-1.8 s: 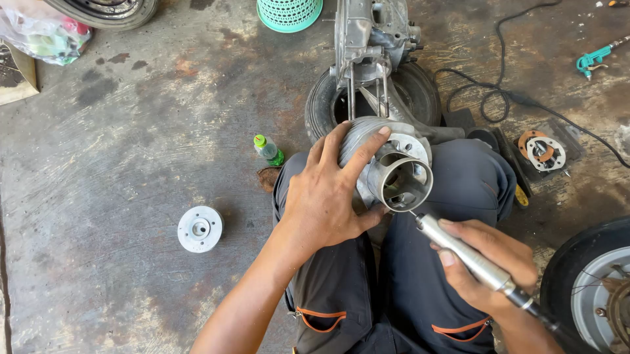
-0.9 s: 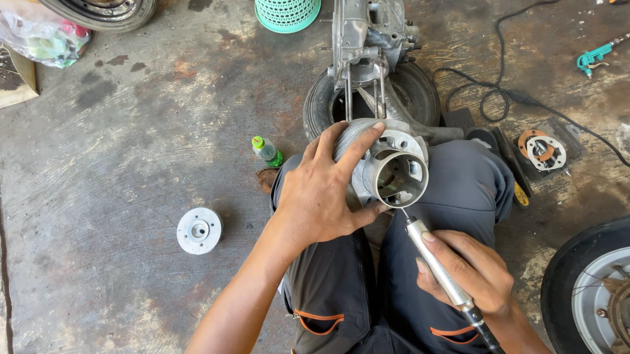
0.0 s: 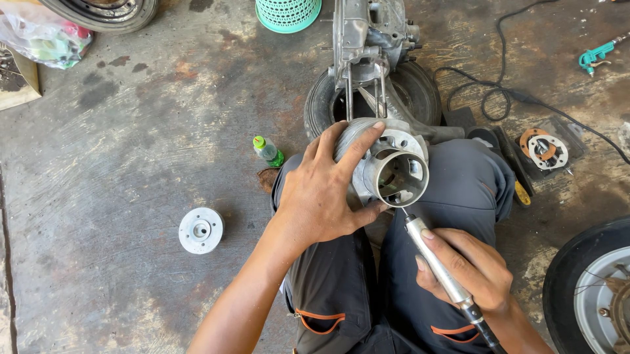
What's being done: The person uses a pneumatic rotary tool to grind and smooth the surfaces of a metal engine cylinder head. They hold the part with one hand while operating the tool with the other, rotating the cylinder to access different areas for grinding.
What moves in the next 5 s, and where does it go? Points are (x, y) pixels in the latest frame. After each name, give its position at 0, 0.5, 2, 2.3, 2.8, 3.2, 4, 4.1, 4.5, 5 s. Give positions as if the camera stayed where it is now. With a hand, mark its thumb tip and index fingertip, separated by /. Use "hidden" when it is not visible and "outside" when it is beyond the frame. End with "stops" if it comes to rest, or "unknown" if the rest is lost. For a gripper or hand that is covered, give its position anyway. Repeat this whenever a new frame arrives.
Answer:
silver rotary grinding tool: (439, 262) (451, 263) (500, 271) (498, 270) (498, 268) (496, 266) stops
left hand: (376, 208)/(378, 126) (377, 207)/(380, 126) (369, 225)/(383, 140) (370, 225)/(380, 139) (375, 214)/(369, 141) (390, 206)/(368, 142) (391, 207)/(362, 142) (401, 210)/(359, 142) (396, 205)/(356, 147) (394, 212)/(361, 146)
right hand: (420, 255)/(427, 233) (430, 261)/(439, 238) (483, 269)/(483, 242) (482, 269)/(481, 242) (481, 267)/(480, 240) (481, 265)/(476, 238) stops

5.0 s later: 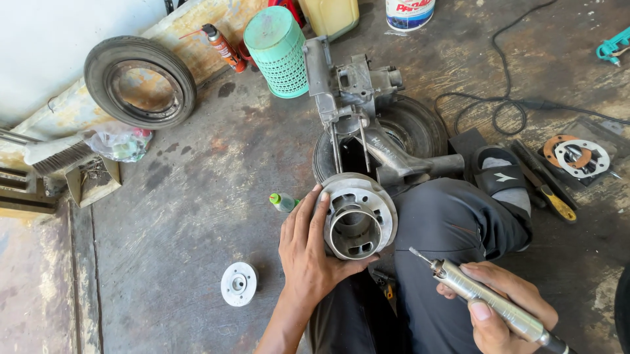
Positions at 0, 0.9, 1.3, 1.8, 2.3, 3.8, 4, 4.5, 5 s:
finned metal engine cylinder: (356, 217) (357, 226) (358, 226) (356, 227) (358, 228) (351, 230) (350, 228) (351, 222) (351, 222)
silver rotary grinding tool: (492, 301) (504, 293) (506, 293) (489, 296) (493, 281) (403, 219) (404, 217) (403, 210) (403, 209)
left hand: (378, 251)/(326, 196) (371, 264)/(325, 209) (371, 267)/(328, 207) (366, 258)/(324, 212) (370, 262)/(326, 209) (374, 266)/(318, 213) (351, 274)/(321, 212) (341, 261)/(320, 203) (347, 266)/(321, 203)
right hand: (476, 302)/(472, 269) (506, 268)/(473, 282) (506, 269)/(476, 286) (492, 311)/(478, 274) (482, 283)/(476, 247) (386, 228)/(377, 205) (388, 226)/(380, 203) (390, 220)/(380, 196) (391, 219)/(379, 197)

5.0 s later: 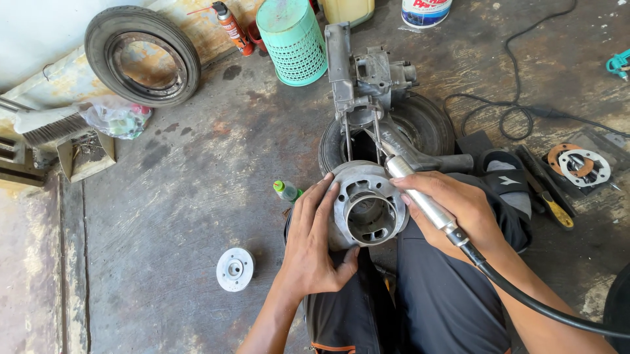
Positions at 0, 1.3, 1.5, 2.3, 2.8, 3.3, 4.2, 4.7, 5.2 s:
finned metal engine cylinder: (366, 206) (367, 203) (366, 202) (360, 205) (353, 205) (360, 207) (365, 203) stops
silver rotary grinding tool: (421, 196) (422, 196) (422, 195) (434, 196) (434, 192) (436, 195) (426, 309) (414, 304) (412, 302)
left hand: (357, 249)/(338, 184) (378, 247)/(338, 180) (376, 241)/(338, 181) (375, 241)/(343, 205) (329, 240)/(308, 179) (350, 250)/(332, 179) (354, 248)/(335, 180) stops
right hand: (407, 205)/(399, 181) (407, 208)/(399, 180) (407, 206)/(399, 180) (409, 202)/(417, 184) (410, 199)/(417, 179) (410, 202)/(420, 176) (406, 310)/(411, 279) (394, 304)/(399, 275) (394, 303)/(399, 271)

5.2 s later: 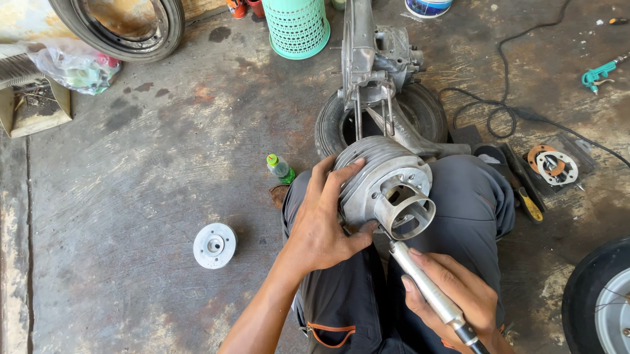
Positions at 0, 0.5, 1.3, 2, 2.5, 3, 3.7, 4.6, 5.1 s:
silver rotary grinding tool: (426, 284) (431, 290) (428, 285) (424, 286) (450, 305) (460, 290) (463, 294) (512, 296) (507, 293)
left hand: (369, 234)/(359, 162) (370, 234)/(359, 163) (371, 232)/(359, 160) (370, 232)/(358, 159) (373, 225)/(381, 179) (362, 235)/(375, 167) (360, 236)/(373, 164) (378, 238)/(370, 171) (365, 234)/(372, 172)
right hand: (406, 286)/(415, 255) (407, 291)/(419, 258) (406, 285)/(418, 253) (404, 282)/(415, 253) (427, 301)/(435, 273) (436, 287)/(442, 260) (438, 292)/(444, 262) (508, 302)/(489, 271) (503, 299)/(485, 267)

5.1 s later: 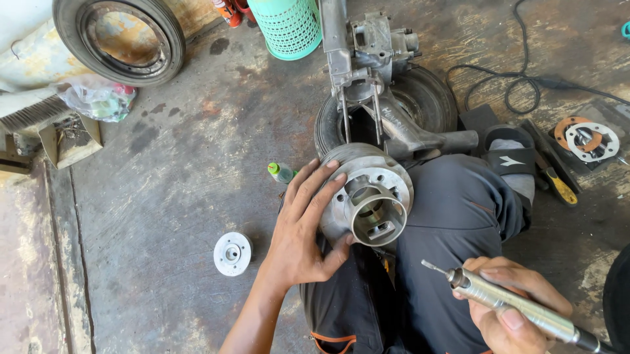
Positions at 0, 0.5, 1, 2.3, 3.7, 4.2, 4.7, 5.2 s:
finned metal engine cylinder: (368, 195) (367, 196) (365, 197) (361, 201) (363, 198) (366, 203) (361, 203) (351, 184)
silver rotary grinding tool: (515, 306) (504, 306) (483, 302) (414, 193) (424, 173) (426, 178) (421, 171) (401, 130)
left hand: (349, 243)/(346, 178) (343, 230)/(338, 177) (341, 212)/(343, 180) (337, 214)/(338, 186) (331, 209)/(327, 182) (330, 216)/(328, 190) (325, 209)/(321, 170) (305, 171)/(312, 139)
right hand: (509, 313)/(488, 274) (510, 311)/(493, 279) (473, 318)/(477, 282) (408, 217)/(386, 180) (403, 198)/(401, 163) (405, 204)/(403, 171) (401, 198)/(396, 161) (380, 149)/(373, 115)

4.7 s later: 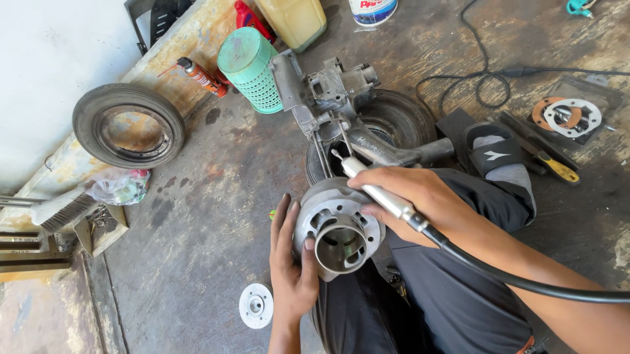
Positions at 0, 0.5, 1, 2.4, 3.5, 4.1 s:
finned metal engine cylinder: (338, 229) (327, 213) (327, 214) (326, 219) (326, 208) (323, 202)
silver rotary grinding tool: (378, 190) (353, 157) (357, 159) (364, 158) (395, 152) (400, 145)
left hand: (310, 240)/(300, 205) (288, 209)/(289, 178) (293, 210)/(291, 179) (313, 180)/(318, 173) (308, 226)/(265, 210) (291, 209)/(257, 195)
right hand: (368, 217)/(353, 186) (341, 177)/(325, 150) (344, 180)/(329, 151) (350, 191)/(340, 153) (387, 184)/(381, 134) (384, 170)/(385, 126)

